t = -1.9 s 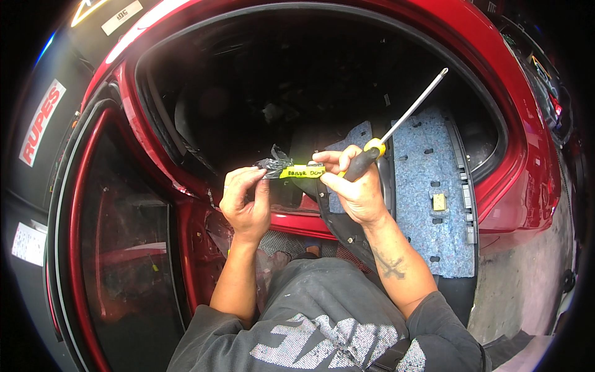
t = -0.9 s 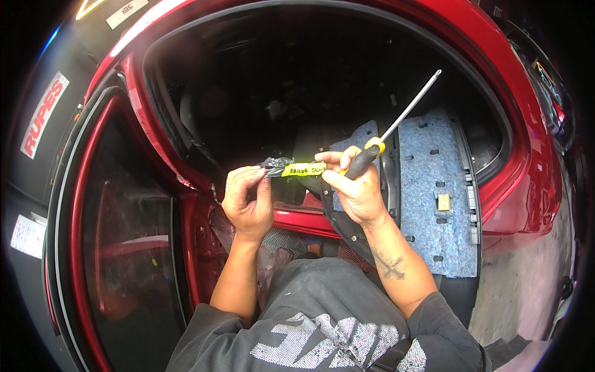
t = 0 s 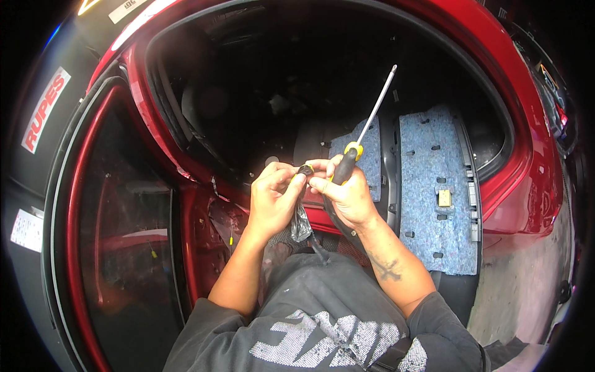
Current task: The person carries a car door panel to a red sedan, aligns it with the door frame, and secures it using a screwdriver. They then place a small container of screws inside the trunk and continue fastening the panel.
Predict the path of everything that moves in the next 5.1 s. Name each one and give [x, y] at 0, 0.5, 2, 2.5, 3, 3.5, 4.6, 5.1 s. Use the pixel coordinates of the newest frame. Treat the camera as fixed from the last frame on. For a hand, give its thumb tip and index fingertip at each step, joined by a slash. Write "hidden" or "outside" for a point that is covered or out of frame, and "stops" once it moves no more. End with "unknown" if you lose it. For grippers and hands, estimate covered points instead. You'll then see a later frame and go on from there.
yellow and black screwdriver: [356, 146] [352, 157] [345, 192] [335, 202] [345, 199] [380, 180] [369, 185] [374, 182]
black plastic bag with yellow handwritten label: [301, 203] [305, 216] [317, 236] [310, 245] [321, 239] [331, 227] [325, 236] [325, 233]
left hand: [301, 178]/[301, 171] [306, 182]/[305, 175] [311, 206]/[311, 202] [312, 212]/[310, 209] [319, 209]/[319, 209] [322, 203]/[323, 203] [320, 192]/[322, 192] [325, 192]/[328, 186]
right hand: [316, 180]/[329, 173] [316, 187]/[327, 182] [323, 208]/[324, 205] [319, 214]/[318, 210] [323, 205]/[326, 203] [344, 189]/[340, 189] [334, 198]/[334, 189] [341, 198]/[338, 193]

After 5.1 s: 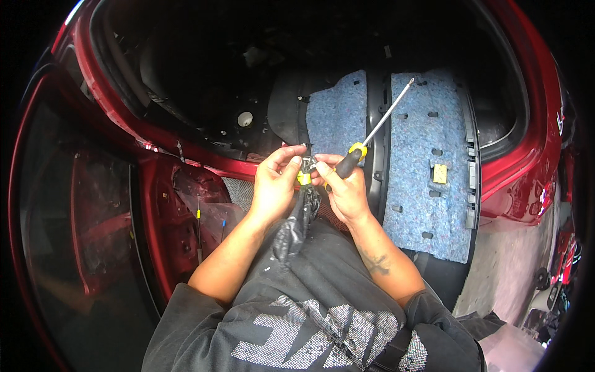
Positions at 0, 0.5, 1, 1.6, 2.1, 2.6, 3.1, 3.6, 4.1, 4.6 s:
yellow and black screwdriver: [361, 148] [357, 148] [352, 146] [346, 147] [347, 146] [346, 147] [356, 144] [355, 144] [347, 147] [359, 140]
black plastic bag with yellow handwritten label: [301, 206] [324, 206] [326, 208] [328, 207] [331, 206] [329, 206] [332, 206] [333, 207] [330, 210] [351, 195]
handful of small screws: hidden hidden hidden hidden hidden hidden hidden hidden [301, 173] [273, 172]
left hand: [300, 158]/[304, 151] [301, 159]/[305, 152] [297, 161]/[304, 155] [295, 163]/[305, 159] [297, 163]/[309, 162] [293, 164]/[305, 164] [302, 165]/[309, 163] [305, 174]/[311, 164] [301, 172]/[304, 161] [261, 154]/[276, 157]
right hand: [320, 165]/[316, 158] [318, 167]/[316, 161] [315, 167]/[318, 162] [314, 170]/[320, 162] [317, 169]/[325, 159] [318, 174]/[327, 168] [324, 172]/[332, 167] [325, 172]/[332, 165] [315, 181]/[324, 171] [325, 165]/[337, 163]

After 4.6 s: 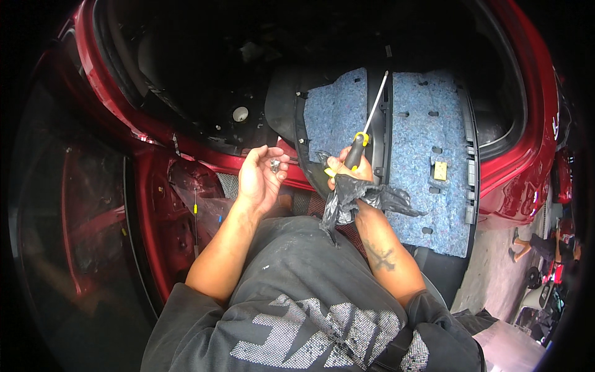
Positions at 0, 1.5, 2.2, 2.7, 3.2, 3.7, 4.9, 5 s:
yellow and black screwdriver: [363, 136] [383, 192] [439, 224] [528, 326] outside [454, 344] [497, 274] [489, 264]
black plastic bag with yellow handwritten label: [351, 191] [377, 235] [420, 263] [506, 318] [426, 358] [427, 315] hidden hidden
left hand: [263, 147]/[279, 151] [368, 212]/[361, 213] [374, 194]/[360, 207] [318, 120]/[333, 116] [371, 108]/[381, 121] [355, 104]/[359, 119] [325, 109]/[330, 120] [334, 112]/[338, 124]
right hand: [329, 159]/[340, 158] [365, 223]/[377, 205] [421, 249]/[433, 232] [514, 320]/[522, 317] [432, 366]/[426, 371] [449, 344]/[443, 347] [491, 273]/[500, 267] [483, 265]/[495, 257]

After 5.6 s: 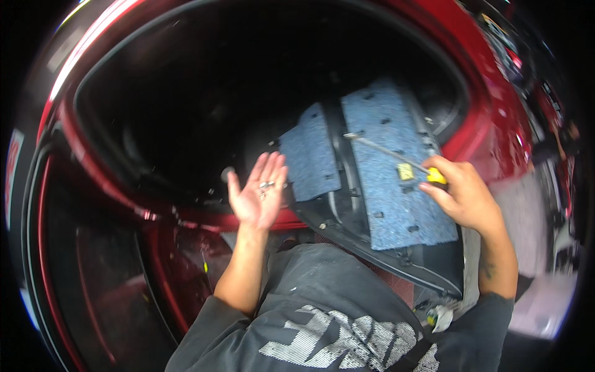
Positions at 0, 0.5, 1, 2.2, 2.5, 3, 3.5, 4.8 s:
yellow and black screwdriver: [430, 173] [413, 155] [403, 144] [250, 122] stops
handful of small screws: [265, 187] [250, 196] [209, 218] hidden hidden [247, 188] [244, 192] hidden
left hand: [230, 170]/[266, 154] [214, 182]/[252, 161] [194, 200]/[202, 205] [239, 200]/[243, 201] [244, 187]/[248, 187] [244, 190]/[246, 188] [243, 193]/[244, 191] [252, 187]/[251, 186]
right hand: [424, 190]/[428, 173] [409, 170]/[410, 152] [417, 161]/[411, 139] [252, 133]/[258, 125] stops

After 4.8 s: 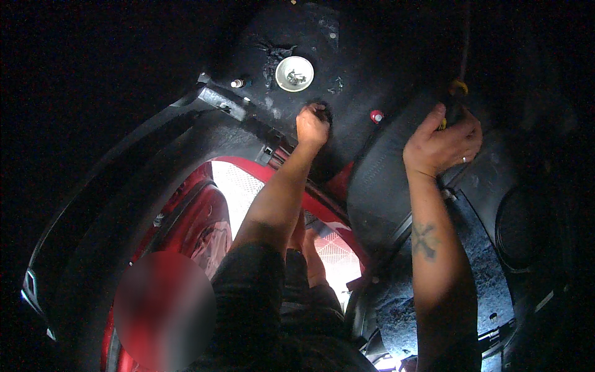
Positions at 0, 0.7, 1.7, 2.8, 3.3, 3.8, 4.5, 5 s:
crumpled black plastic scrap: [272, 57] [272, 57] [272, 57] [273, 139] [292, 166] [309, 186] [325, 234] hidden
left hand: [321, 115]/[322, 109] [306, 117]/[305, 114] [284, 114]/[278, 111] [232, 119]/[254, 110] [253, 130]/[276, 130] [313, 188]/[304, 174] [336, 235]/[333, 235] [351, 291]/[348, 272]

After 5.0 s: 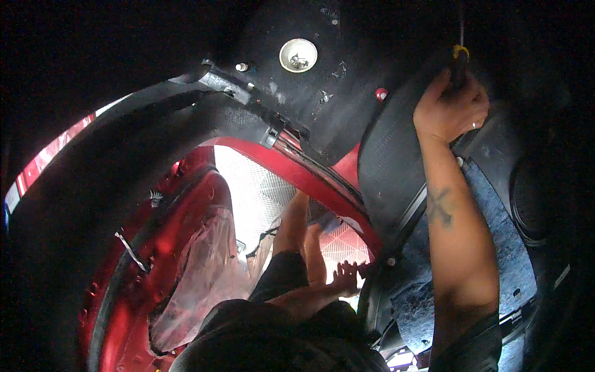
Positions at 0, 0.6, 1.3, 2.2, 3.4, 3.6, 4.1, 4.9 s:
yellow and black screwdriver: [461, 50] [455, 47] [411, 32] [419, 35] [452, 56] stops
small white cup of screws: [298, 56] [298, 56] [298, 56] [298, 56] [298, 56] [298, 56] [287, 56] [273, 58]
left hand: [360, 283]/[356, 264] [360, 256]/[356, 248] [312, 203]/[315, 199] [312, 104]/[311, 92] [351, 134]/[356, 122] [323, 100]/[325, 107] [284, 69]/[289, 75] [327, 76]/[331, 69]
right hand: [441, 70]/[468, 74] [438, 67]/[463, 67] [415, 64]/[442, 65] [414, 64]/[438, 61] [435, 71]/[461, 75] stops

